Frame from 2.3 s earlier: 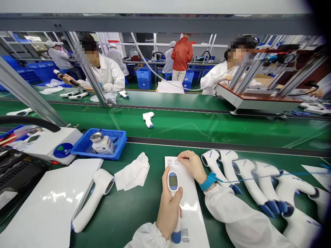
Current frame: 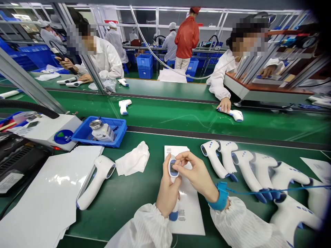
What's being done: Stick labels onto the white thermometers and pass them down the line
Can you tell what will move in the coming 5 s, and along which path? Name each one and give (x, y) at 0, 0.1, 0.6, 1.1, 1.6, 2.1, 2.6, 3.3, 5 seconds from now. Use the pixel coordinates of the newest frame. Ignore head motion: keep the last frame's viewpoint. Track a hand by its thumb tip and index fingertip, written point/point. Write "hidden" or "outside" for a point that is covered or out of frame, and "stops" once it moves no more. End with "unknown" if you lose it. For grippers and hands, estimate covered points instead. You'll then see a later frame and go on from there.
white and blue thermometer: (174, 180) (174, 181) (174, 179) (174, 180) (174, 180) (175, 180) (174, 180) (170, 167) (192, 104)
white and blue thermometer: (234, 114) (234, 114) (234, 114) (234, 114) (234, 114) (234, 114) (234, 114) (234, 114) (172, 106)
left hand: (180, 171)/(171, 154) (180, 172)/(171, 154) (180, 174)/(170, 155) (175, 170)/(170, 155) (175, 171)/(170, 155) (175, 169)/(172, 155) (171, 163)/(174, 157) (171, 168)/(169, 154) (171, 156)/(176, 155)
right hand: (175, 165)/(176, 161) (175, 165)/(176, 161) (175, 164)/(176, 161) (176, 163)/(177, 160) (176, 164)/(177, 159) (176, 162)/(177, 157) (178, 160)/(181, 163) (179, 171)/(183, 163) (177, 107)/(180, 105)

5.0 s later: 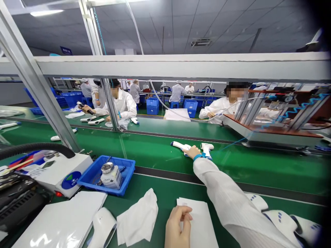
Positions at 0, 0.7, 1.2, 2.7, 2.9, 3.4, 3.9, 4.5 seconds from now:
white and blue thermometer: (182, 147) (190, 231) (183, 245) outside outside outside outside outside
left hand: (187, 215)/(193, 214) (195, 215)/(172, 187) (184, 222)/(169, 196) outside/(192, 212) outside/(196, 217) outside/(195, 216) (207, 247)/(194, 218) (205, 246)/(193, 218)
right hand: (187, 148)/(190, 146) (195, 205)/(191, 187) outside/(198, 235) outside (211, 241)/outside (206, 231)/(208, 236) (206, 230)/(206, 234) (206, 230)/(205, 233)

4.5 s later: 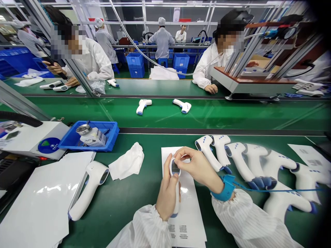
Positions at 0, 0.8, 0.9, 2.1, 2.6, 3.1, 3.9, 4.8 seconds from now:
white and blue thermometer: (175, 179) (173, 173) (173, 174) (156, 171) (168, 102) (162, 105) stops
white and blue thermometer: (183, 105) (183, 105) (183, 105) (183, 105) (183, 105) (133, 100) (152, 209) (163, 205)
left hand: (176, 170)/(170, 156) (177, 169)/(171, 153) (176, 171)/(169, 153) (171, 166)/(155, 148) (160, 154)/(163, 146) (153, 154)/(157, 147) (173, 166)/(159, 146) (172, 179)/(162, 159)
right hand: (177, 161)/(176, 162) (173, 170)/(171, 155) (175, 169)/(174, 155) (176, 152)/(176, 156) (171, 114)/(176, 108) (145, 104)/(148, 101) (171, 183)/(170, 162) (182, 200)/(179, 204)

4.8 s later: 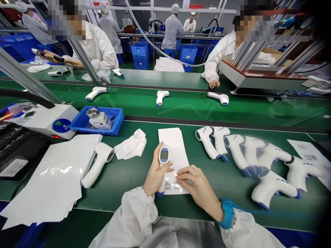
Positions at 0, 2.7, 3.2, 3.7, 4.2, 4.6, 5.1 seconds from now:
white and blue thermometer: (163, 165) hidden (178, 160) (177, 160) stops
right hand: (179, 180)/(176, 182) (179, 148)/(178, 150) (179, 148)/(178, 150) (177, 147)/(176, 147) (178, 146)/(180, 149) (185, 145)/(182, 150) (180, 153)/(179, 155)

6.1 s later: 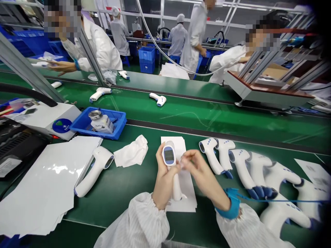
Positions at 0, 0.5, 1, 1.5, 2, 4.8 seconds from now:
white and blue thermometer: (171, 164) (182, 103) (174, 102) stops
white and blue thermometer: (158, 99) (158, 99) (132, 82) (150, 118) (156, 182) (177, 189)
left hand: (179, 164)/(166, 144) (162, 147)/(166, 142) (159, 145)/(165, 144) (169, 139)/(155, 119) (165, 168)/(157, 150) (174, 179)/(172, 160)
right hand: (182, 162)/(181, 160) (176, 109)/(180, 106) (145, 95)/(148, 94) (162, 137)/(162, 130) (175, 191)/(173, 190) (178, 166)/(179, 170)

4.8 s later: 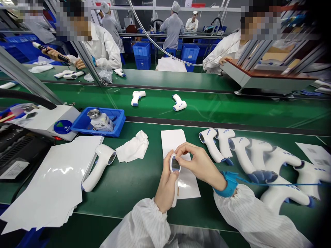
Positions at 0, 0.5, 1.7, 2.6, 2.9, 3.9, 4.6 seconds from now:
white and blue thermometer: (175, 174) (173, 172) (167, 99) (162, 97) stops
white and blue thermometer: (179, 103) (179, 103) (179, 103) (148, 101) (99, 143) (182, 178) (180, 176)
white label backing sheet: (184, 172) (184, 172) (173, 162) (66, 173) (58, 182) stops
left hand: (175, 169)/(172, 152) (176, 170)/(169, 152) (162, 144)/(160, 135) (52, 164)/(55, 165) (118, 154)/(116, 131) (184, 170)/(169, 153) (182, 170)/(171, 152)
right hand: (177, 156)/(179, 160) (171, 167)/(171, 155) (178, 115)/(182, 112) (160, 108)/(165, 96) (160, 138)/(153, 131) (192, 179)/(190, 180) (194, 202)/(194, 209)

